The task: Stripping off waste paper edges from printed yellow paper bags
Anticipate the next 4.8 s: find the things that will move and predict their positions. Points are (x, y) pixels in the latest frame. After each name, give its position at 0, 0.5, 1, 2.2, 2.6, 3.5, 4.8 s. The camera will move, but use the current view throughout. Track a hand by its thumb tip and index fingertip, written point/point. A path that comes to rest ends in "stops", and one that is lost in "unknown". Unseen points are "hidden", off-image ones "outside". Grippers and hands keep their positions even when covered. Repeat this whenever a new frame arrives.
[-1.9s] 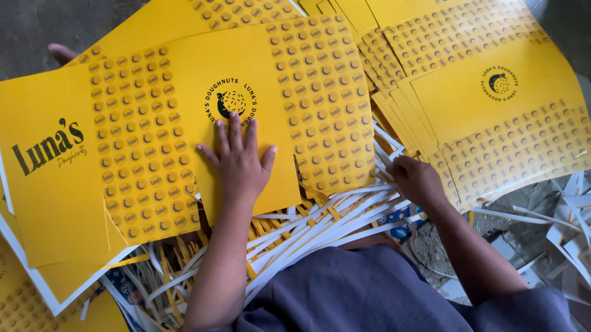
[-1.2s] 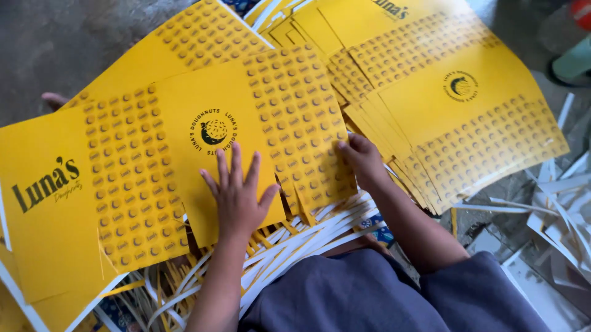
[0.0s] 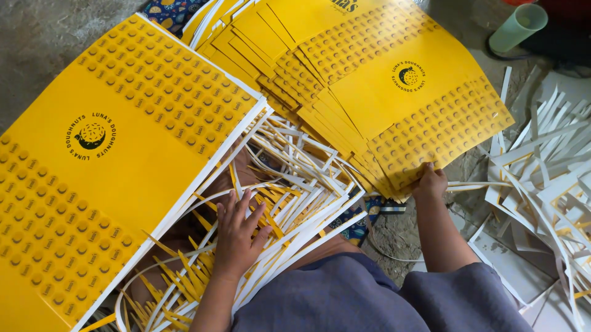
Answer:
yellow printed paper bag sheet: (65, 175) (65, 175) (65, 175) (65, 175) (65, 175) (81, 197) (65, 207)
left hand: (270, 226)/(266, 204) (237, 241)/(225, 220) (113, 326)/(88, 321) outside outside outside outside
right hand: (430, 162)/(428, 168) (428, 152)/(457, 150) (278, 139)/(291, 132) (129, 261)/(107, 244) (128, 265)/(104, 247) (149, 276)/(114, 251) (133, 281)/(128, 273)

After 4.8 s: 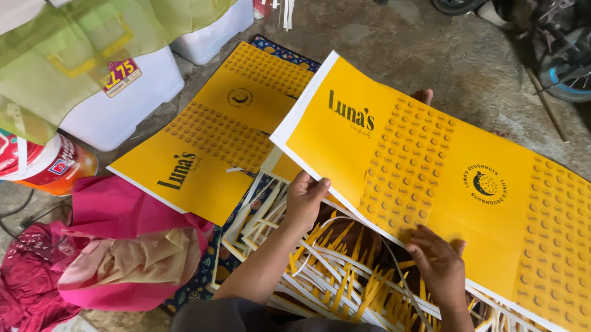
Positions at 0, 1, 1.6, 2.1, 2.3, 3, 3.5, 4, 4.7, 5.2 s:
yellow printed paper bag sheet: (441, 180) (441, 179) (442, 179) (443, 184) (444, 187) (479, 169) (461, 200) (465, 198) (485, 215) (482, 224)
left hand: (328, 181)/(316, 191) (324, 180)/(321, 175) (322, 179)/(318, 172) (336, 195)/(334, 195) (337, 199)/(334, 200) (297, 181)/(271, 166) (325, 198)/(319, 176) (371, 231)/(367, 206) (338, 186)/(325, 166) (326, 180)/(313, 164)
right hand: (406, 250)/(407, 242) (403, 244)/(403, 235) (406, 241)/(406, 237) (356, 219)/(368, 204) (353, 211)/(360, 203) (432, 217)/(423, 225) (368, 240)/(371, 239) (429, 252)/(441, 234) (479, 279)/(477, 264) (476, 295)/(473, 283)

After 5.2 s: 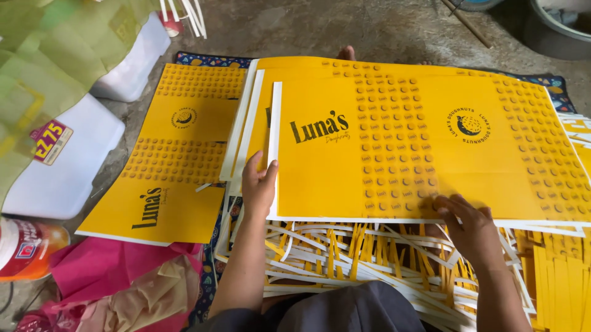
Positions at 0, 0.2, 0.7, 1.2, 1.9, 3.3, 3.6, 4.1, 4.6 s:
yellow printed paper bag sheet: (429, 148) (421, 145) (396, 121) (384, 118) (394, 113) (412, 104) (413, 108) (414, 106) (425, 116)
white waste paper edge strip: hidden hidden hidden (315, 238) (278, 213) (306, 198) (304, 198) (307, 199) (280, 204)
left hand: (274, 163)/(260, 152) (276, 179)/(261, 161) (314, 225)/(302, 216) (263, 194)/(268, 206) (255, 209)/(260, 203) (329, 228)/(330, 236) (325, 223)/(328, 227) (335, 224)/(336, 235) (292, 211)/(298, 220)
right hand: (443, 211)/(437, 202) (444, 201)/(440, 190) (392, 158)/(399, 136) (381, 182)/(378, 156) (372, 165)/(382, 143) (375, 150)/(389, 135) (374, 149)/(386, 132) (373, 147)/(387, 132) (374, 155)/(384, 139)

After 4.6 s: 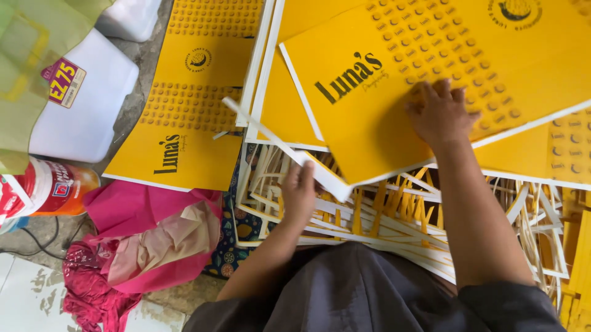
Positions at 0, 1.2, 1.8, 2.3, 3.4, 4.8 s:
yellow printed paper bag sheet: (480, 51) (499, 72) (472, 73) (469, 86) (437, 104) (427, 124)
white waste paper edge strip: (295, 155) (290, 141) (278, 150) (409, 166) (439, 201) (538, 271)
left hand: (308, 163)/(315, 173) (307, 160)/(316, 168) (341, 170)/(345, 173) (361, 165)/(370, 146) (430, 158)/(437, 139) (476, 167)/(475, 139)
right hand: (407, 102)/(421, 83) (419, 107)/(435, 86) (409, 172)/(396, 176) (426, 175)/(409, 178) (423, 195)/(412, 206) (508, 260)/(486, 273)

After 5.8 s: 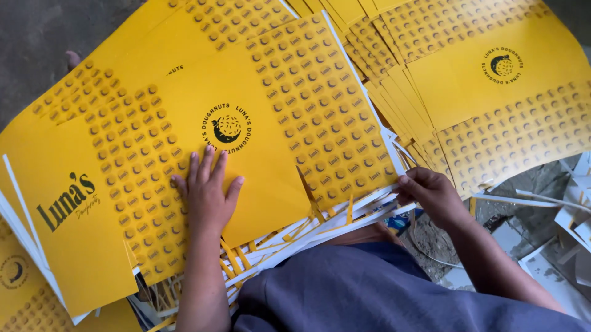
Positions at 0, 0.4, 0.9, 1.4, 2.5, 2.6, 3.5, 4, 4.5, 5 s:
yellow printed paper bag sheet: (189, 166) (190, 167) (189, 166) (186, 157) (186, 157) (185, 158) (182, 157) (198, 147) (439, 7) (460, 34)
white waste paper edge strip: (399, 175) (397, 184) (386, 159) (376, 144) (363, 84) (364, 82) (356, 37) hidden hidden hidden
left hand: (241, 177)/(224, 154) (243, 181)/(226, 158) (241, 183)/(225, 161) (237, 184)/(223, 163) (236, 183)/(223, 162) (235, 183)/(224, 163) (235, 184)/(222, 163) (227, 184)/(214, 164) (228, 189)/(214, 167) (231, 188)/(220, 172)
right hand: (401, 178)/(399, 184) (401, 192)/(404, 202) (385, 146)/(379, 147) (371, 140)/(372, 140) (368, 100)/(370, 103) (370, 98)/(369, 105) (364, 61)/(367, 57) (373, 121)/(373, 129) (528, 132)/(522, 130) (501, 152)/(543, 163)

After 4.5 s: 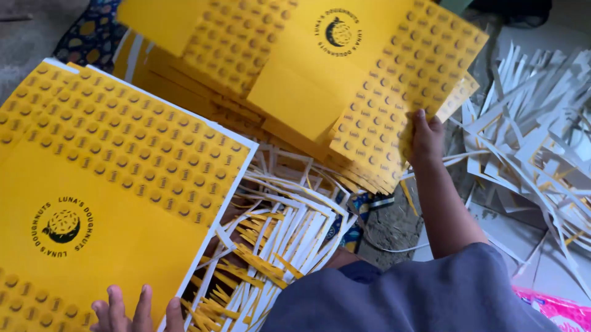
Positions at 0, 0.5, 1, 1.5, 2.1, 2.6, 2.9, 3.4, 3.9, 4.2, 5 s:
yellow printed paper bag sheet: (295, 41) (324, 58) (324, 58) (324, 58) hidden hidden hidden hidden hidden hidden hidden
yellow printed paper bag sheet: (42, 258) (42, 258) (42, 258) (61, 280) (82, 247) (80, 237) (76, 249) (66, 264) (64, 269) (57, 281) (25, 265)
left hand: (173, 300)/(145, 289) (178, 295)/(157, 284) (163, 318)/(139, 310) outside outside outside outside outside outside outside outside
right hand: (419, 112)/(414, 111) (409, 133)/(443, 129) (341, 152)/(350, 129) (334, 140)/(339, 121) (264, 122)/(296, 133) outside/(98, 331) outside outside outside outside outside

